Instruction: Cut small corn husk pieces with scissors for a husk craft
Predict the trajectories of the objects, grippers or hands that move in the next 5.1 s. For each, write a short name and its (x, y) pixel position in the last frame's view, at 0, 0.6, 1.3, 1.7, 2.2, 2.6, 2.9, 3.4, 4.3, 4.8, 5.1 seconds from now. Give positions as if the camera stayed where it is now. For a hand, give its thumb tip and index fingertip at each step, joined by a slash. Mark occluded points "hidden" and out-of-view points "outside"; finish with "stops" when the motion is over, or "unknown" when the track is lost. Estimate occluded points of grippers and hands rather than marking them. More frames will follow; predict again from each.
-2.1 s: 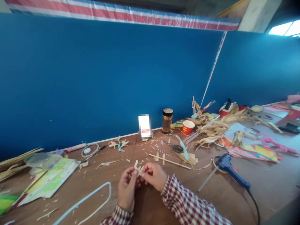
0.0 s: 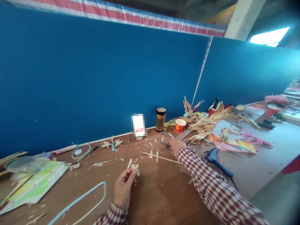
black-handled scissors: (166, 145) (163, 138) (172, 128) (143, 172) (146, 174) (143, 180) (144, 179) (144, 180) (143, 179) stops
small corn husk strip: (134, 167) (134, 167) (134, 166) (129, 165) (125, 166) (129, 166) stops
left hand: (136, 172)/(135, 171) (136, 172)/(135, 171) (135, 171)/(135, 170) (132, 169)/(130, 168) (127, 168)/(125, 167) (132, 169)/(130, 167) stops
right hand: (171, 147)/(170, 145) (163, 144)/(160, 139) (171, 136)/(170, 125) (137, 178)/(137, 166) (141, 179)/(139, 168) (139, 189)/(135, 179) (141, 187)/(136, 180) (142, 186)/(137, 181) stops

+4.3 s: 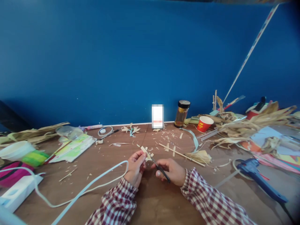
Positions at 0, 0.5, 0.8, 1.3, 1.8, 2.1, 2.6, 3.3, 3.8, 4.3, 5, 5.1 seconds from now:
black-handled scissors: (158, 167) (158, 166) (157, 166) (157, 166) (158, 167) (160, 167) (161, 167) (164, 158) (165, 157) (159, 169) stops
small corn husk strip: (145, 151) (144, 150) (144, 150) (144, 150) (144, 151) (144, 151) (143, 149) (155, 163) (151, 157) (146, 152) stops
left hand: (147, 154)/(145, 153) (147, 153)/(145, 153) (147, 154)/(145, 153) (147, 153)/(144, 152) (147, 153)/(144, 152) (148, 154)/(145, 153) (146, 154)/(143, 151) (154, 159)/(152, 158) (154, 158)/(152, 159) (149, 155)/(147, 152) stops
right hand: (155, 174)/(151, 169) (155, 174)/(152, 169) (155, 174)/(151, 169) (154, 175)/(151, 169) (155, 176)/(152, 170) (155, 173)/(152, 167) (156, 172)/(152, 166) (157, 163)/(157, 154) (157, 161)/(159, 153) (154, 173)/(151, 164) (155, 173)/(151, 169) (155, 173)/(152, 170)

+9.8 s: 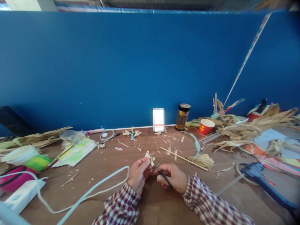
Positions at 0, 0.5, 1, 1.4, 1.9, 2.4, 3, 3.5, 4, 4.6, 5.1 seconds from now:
black-handled scissors: (161, 173) (161, 172) (161, 172) (161, 173) (168, 157) (171, 155) (168, 161) (165, 163) (160, 171) stops
small corn husk strip: (149, 157) (149, 158) (149, 157) (149, 158) (158, 166) (162, 166) (155, 161) (155, 161) (145, 153) stops
left hand: (151, 159)/(150, 160) (152, 159)/(150, 161) (152, 159)/(150, 161) (152, 159)/(150, 161) (159, 166)/(157, 167) (162, 171)/(160, 165) (157, 164)/(155, 163) (157, 163)/(155, 162) (148, 157)/(147, 156) stops
right hand: (157, 179)/(154, 175) (156, 178)/(155, 175) (156, 178)/(155, 175) (156, 178)/(156, 175) (162, 165)/(161, 155) (163, 161)/(164, 153) (160, 165)/(161, 156) (157, 169)/(158, 160) (159, 177)/(153, 176) stops

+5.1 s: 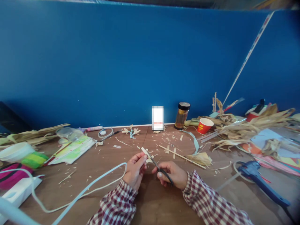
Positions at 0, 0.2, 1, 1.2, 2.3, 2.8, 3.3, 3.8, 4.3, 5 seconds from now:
black-handled scissors: (159, 169) (159, 169) (158, 169) (159, 169) (165, 159) (164, 159) (164, 159) (167, 157) stops
small corn husk strip: (144, 151) (144, 151) (144, 151) (144, 151) (142, 150) (135, 154) stops
small corn husk strip: (147, 150) (147, 150) (147, 150) (147, 150) (147, 150) (147, 150) (150, 156) (153, 162) (158, 164) (163, 165)
left hand: (149, 156)/(146, 155) (148, 155)/(146, 155) (148, 155)/(145, 155) (148, 155)/(145, 155) (146, 154)/(144, 155) (133, 156)/(134, 154) (144, 158)/(144, 159) (149, 163)/(151, 163) (155, 168)/(158, 167) (161, 169)/(161, 169)
right hand: (157, 174)/(153, 174) (157, 174)/(153, 174) (156, 174)/(153, 174) (156, 174)/(153, 174) (162, 163)/(164, 156) (162, 163)/(165, 158) (162, 164)/(164, 159) (163, 159)/(166, 154) (161, 162)/(164, 154) (160, 163)/(163, 154)

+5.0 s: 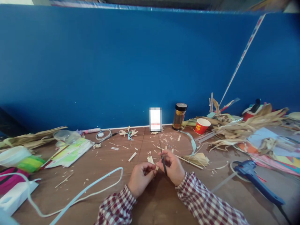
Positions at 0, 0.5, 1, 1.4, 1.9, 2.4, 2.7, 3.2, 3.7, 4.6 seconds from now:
black-handled scissors: (163, 161) (163, 160) (164, 158) (167, 157) (159, 168) (157, 172) (156, 172) stops
small corn husk strip: (157, 167) (157, 169) (158, 170) (159, 170) (151, 163) (144, 154) (143, 154) (144, 156) stops
left hand: (158, 171)/(158, 170) (157, 172)/(154, 175) (159, 172)/(156, 175) (159, 174)/(156, 176) (150, 163)/(148, 164) (146, 159)/(144, 159) (145, 159)/(145, 159) (148, 160)/(146, 162) stops
right hand: (157, 165)/(160, 155) (156, 164)/(160, 155) (157, 163)/(160, 156) (159, 161)/(162, 153) (152, 173)/(153, 162) (151, 175)/(151, 169) (151, 176)/(150, 172) (150, 176)/(148, 175) (150, 176)/(147, 175) (150, 175)/(150, 176)

